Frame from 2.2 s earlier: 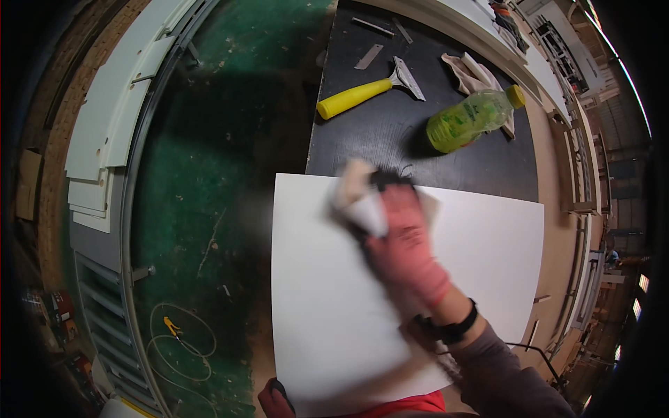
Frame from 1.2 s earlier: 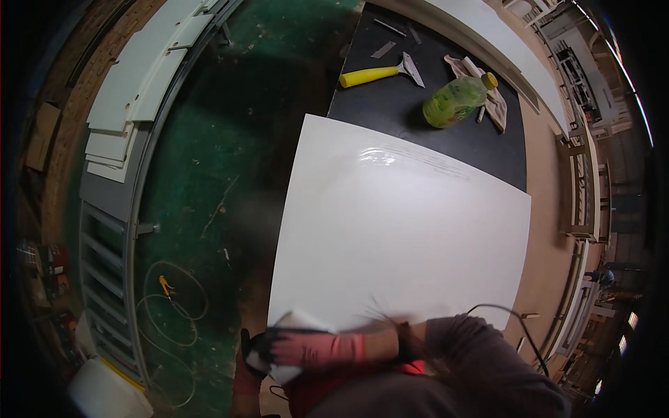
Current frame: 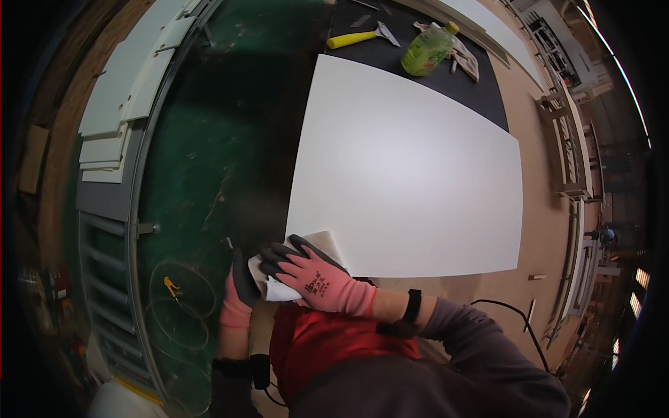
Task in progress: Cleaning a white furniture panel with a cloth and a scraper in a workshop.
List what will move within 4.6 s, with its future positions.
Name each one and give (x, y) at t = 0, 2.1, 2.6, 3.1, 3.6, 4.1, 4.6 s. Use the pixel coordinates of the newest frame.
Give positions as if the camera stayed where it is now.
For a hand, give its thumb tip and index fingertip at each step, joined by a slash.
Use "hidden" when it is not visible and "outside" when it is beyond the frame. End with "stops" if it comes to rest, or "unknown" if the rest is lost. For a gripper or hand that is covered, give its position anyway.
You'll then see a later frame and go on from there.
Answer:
folded beige and white cloth: (295, 266) (508, 242) (341, 230) (513, 274) (492, 248) (491, 245) (508, 270)
left hand: (240, 253)/(266, 248) (317, 195)/(298, 186) (264, 176)/(258, 171) (288, 180)/(278, 170) (281, 169)/(269, 157) (269, 164)/(259, 156) (258, 170)/(251, 164)
right hand: (302, 303)/(284, 275) (503, 250)/(511, 245) (322, 269)/(319, 235) (510, 273)/(506, 274) (478, 257)/(494, 253) (480, 254)/(496, 248) (495, 271)/(505, 269)

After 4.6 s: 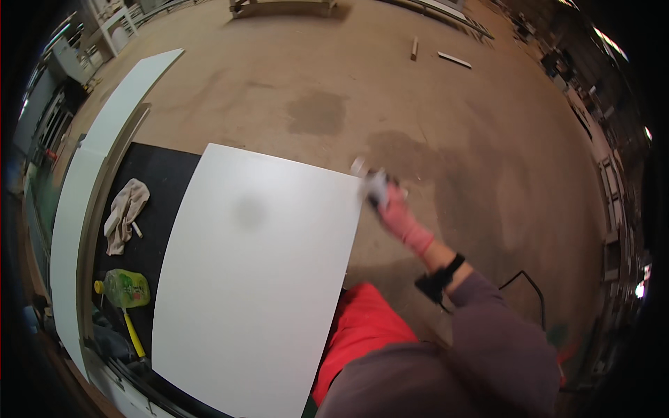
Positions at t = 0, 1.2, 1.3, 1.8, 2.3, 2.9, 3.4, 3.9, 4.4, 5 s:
folded beige and white cloth: (373, 183) (206, 155) (207, 163) (172, 280) (185, 382) (219, 242) (302, 151) (254, 417) (301, 324) (296, 367)
left hand: (240, 407)/(236, 407) outside outside (262, 414)/(265, 410) (268, 415)/(265, 404) outside/(259, 415) outside/(276, 409) outside outside outside/(280, 416)
right hand: (368, 209)/(371, 186) (209, 169)/(205, 149) (208, 178)/(202, 158) (185, 293)/(168, 276) (206, 395)/(187, 387) (227, 254)/(226, 228) (298, 164)/(306, 143) outside (323, 319)/(292, 314) (320, 369)/(292, 366)

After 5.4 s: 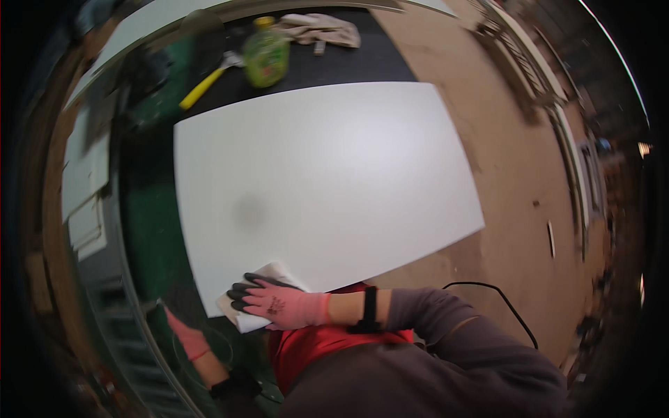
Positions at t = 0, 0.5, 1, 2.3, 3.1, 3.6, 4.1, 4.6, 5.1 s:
folded beige and white cloth: (254, 298) (457, 198) (346, 209) (491, 246) (410, 205) (437, 180) (392, 86) (473, 263) (458, 211)
left hand: (164, 296)/(174, 281) (185, 267)/(187, 262) (185, 268)/(187, 264) (177, 260)/(174, 252) (174, 269)/(167, 260) (179, 280)/(172, 270) (176, 286)/(169, 274) (176, 265)/(169, 253) (172, 273)/(163, 264)
right hand: (270, 325)/(248, 304) (436, 199)/(456, 185) (331, 247)/(335, 210) (490, 245)/(484, 245) (398, 224)/(413, 195) (423, 188)/(439, 175) (383, 90)/(397, 81) (479, 253)/(473, 256) (443, 226)/(465, 210)

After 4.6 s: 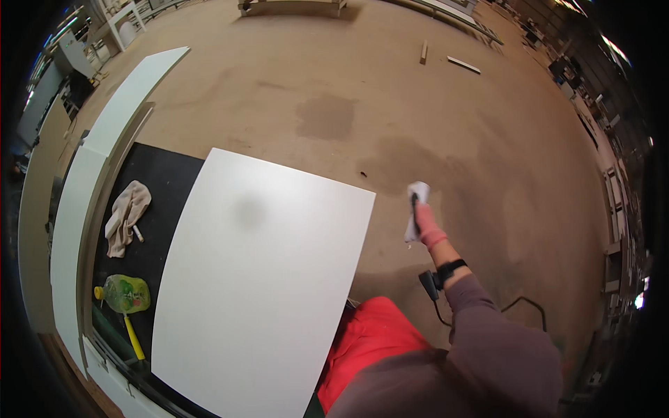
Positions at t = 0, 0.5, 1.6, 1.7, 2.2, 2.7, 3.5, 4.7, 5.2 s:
folded beige and white cloth: (416, 207) (347, 210) (193, 235) (182, 256) (167, 339) outside (90, 284) (107, 293) (107, 292)
flat gray metal blade: (117, 313) (117, 313) (117, 313) (117, 313) (117, 313) (117, 313) (117, 313) (118, 322) (97, 338)
left hand: outside outside outside outside outside/(273, 412) outside (178, 405)/(178, 397) (129, 334)/(130, 332) (98, 323)/(100, 320)
right hand: (410, 197)/(411, 201) (350, 234)/(351, 201) (202, 247)/(188, 229) (194, 270)/(179, 252) (180, 348)/(163, 333) outside (107, 303)/(94, 292) (125, 319)/(97, 287) (108, 352)/(105, 326)

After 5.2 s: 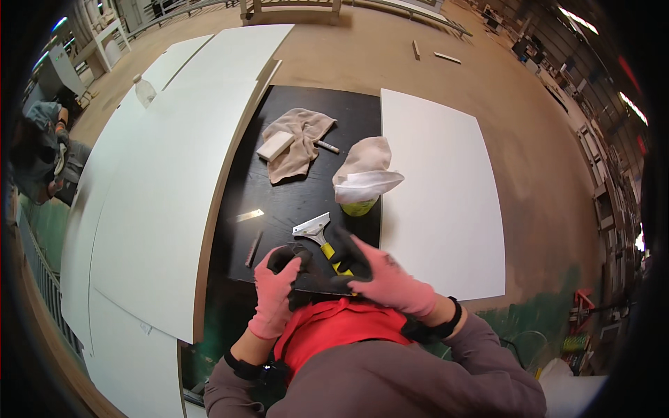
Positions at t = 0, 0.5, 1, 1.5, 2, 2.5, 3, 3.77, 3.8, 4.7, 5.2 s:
flat gray metal blade: (314, 278) hidden hidden hidden hidden hidden (525, 301) (548, 293) (548, 293) (541, 299) (513, 290)
small white crayon stick: (327, 146) (327, 146) (316, 155) (384, 230) (467, 329) (493, 329) (499, 313) (529, 305) (530, 306) (525, 310) (494, 316)
left hand: (298, 259)/(299, 252) (309, 184)/(302, 163) (322, 159)/(316, 147) (255, 216)/(255, 207) (472, 335)/(475, 323) (496, 334)/(500, 322) (503, 318)/(508, 302) (530, 313)/(532, 296) (530, 313)/(532, 296) (527, 315)/(527, 300) (500, 312)/(486, 298)
right hand: (349, 284)/(351, 232) (375, 284)/(362, 259) (390, 292)/(384, 274) (446, 309)/(435, 292) (501, 345)/(495, 334) (514, 336)/(515, 322) (517, 316)/(518, 302) (545, 302)/(539, 296) (545, 302)/(539, 296) (537, 306)/(533, 301) (514, 299)/(504, 298)

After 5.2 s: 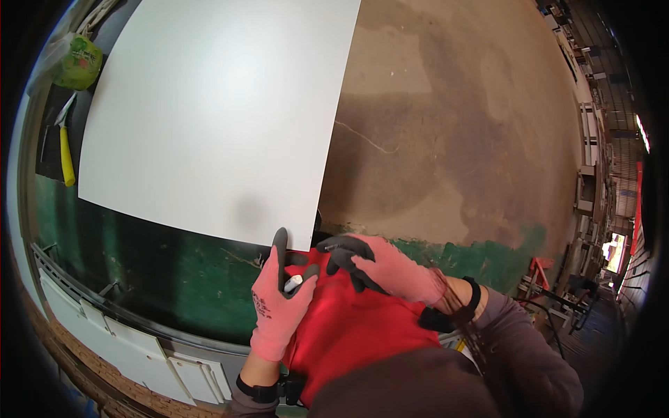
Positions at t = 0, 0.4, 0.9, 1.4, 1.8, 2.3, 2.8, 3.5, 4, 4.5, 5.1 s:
small white crayon stick: (294, 282) (299, 273) stops
right hand: (349, 265)/(326, 252) (340, 252)/(326, 240) (339, 253)/(327, 242) (337, 253)/(327, 237) (342, 248)/(321, 242) (342, 252)/(322, 246) (339, 253)/(319, 246) (338, 256)/(320, 245) (333, 248)/(323, 246) (333, 251)/(321, 247) (336, 252)/(322, 249)

